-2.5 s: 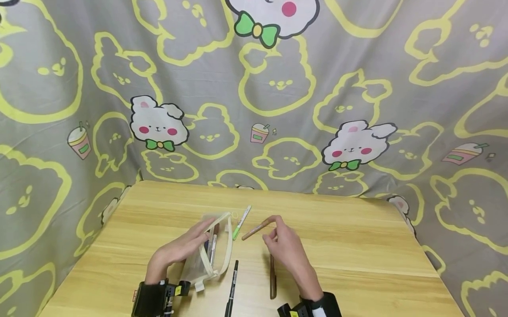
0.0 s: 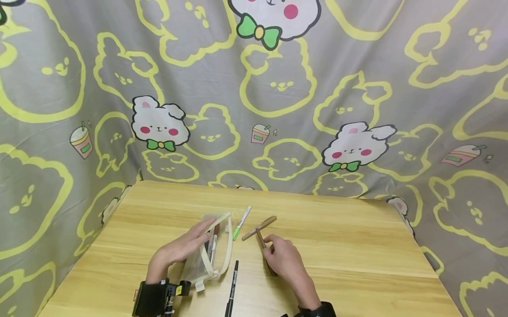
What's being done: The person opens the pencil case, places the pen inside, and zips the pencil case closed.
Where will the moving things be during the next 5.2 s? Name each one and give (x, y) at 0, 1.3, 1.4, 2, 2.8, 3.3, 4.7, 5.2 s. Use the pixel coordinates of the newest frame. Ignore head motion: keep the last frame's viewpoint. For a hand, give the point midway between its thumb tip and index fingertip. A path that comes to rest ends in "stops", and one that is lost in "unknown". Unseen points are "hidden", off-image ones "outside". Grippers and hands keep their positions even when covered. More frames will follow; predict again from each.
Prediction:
dark brown pen: (264, 250) (221, 249) (216, 249) hidden hidden hidden hidden hidden
black pen: (233, 289) (233, 289) (233, 289) (233, 289) (233, 290) (240, 290) (253, 253) (243, 250)
right hand: (270, 247) (224, 243) (220, 243) (244, 256) (239, 276) (242, 277) (255, 245) (248, 249)

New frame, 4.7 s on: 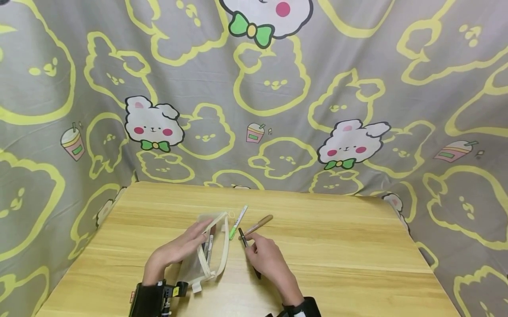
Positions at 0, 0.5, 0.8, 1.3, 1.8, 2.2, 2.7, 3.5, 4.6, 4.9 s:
black pen: (249, 253) (239, 249) (234, 248) (214, 248) hidden hidden hidden hidden hidden hidden
right hand: (252, 244) (244, 248) (239, 246) (219, 240) (245, 226) (261, 228) (262, 231) (266, 230) (261, 234) (258, 235)

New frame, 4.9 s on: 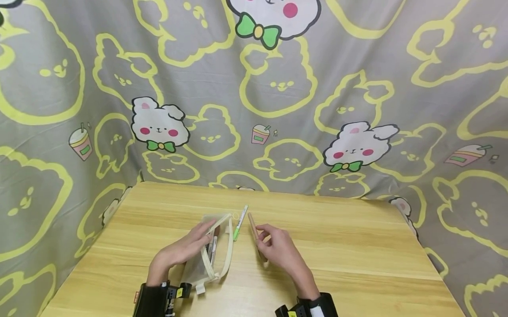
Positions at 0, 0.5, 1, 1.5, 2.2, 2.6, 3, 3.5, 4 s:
light brown pen: (256, 238) (246, 247) (234, 247) hidden hidden hidden hidden hidden hidden
white pen with green cap: (240, 223) (240, 223) (240, 223) (240, 223) (240, 223) (250, 225) (259, 226) (266, 226) (263, 233)
right hand: (262, 237) (249, 246) (234, 245) (241, 232) (243, 225) (254, 230) (264, 226) (271, 228) (268, 234)

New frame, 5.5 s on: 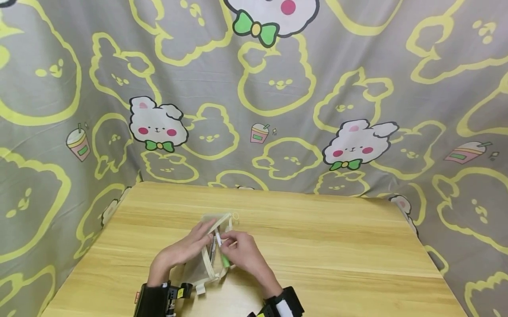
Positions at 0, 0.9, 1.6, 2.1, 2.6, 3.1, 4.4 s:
white pen with green cap: (221, 249) hidden (203, 256) stops
left hand: (218, 227) (224, 229) (221, 213) (238, 215) (238, 216) (238, 214) (243, 218)
right hand: (225, 245) (248, 225) (242, 217) (242, 220) (242, 219) (238, 230) (234, 297)

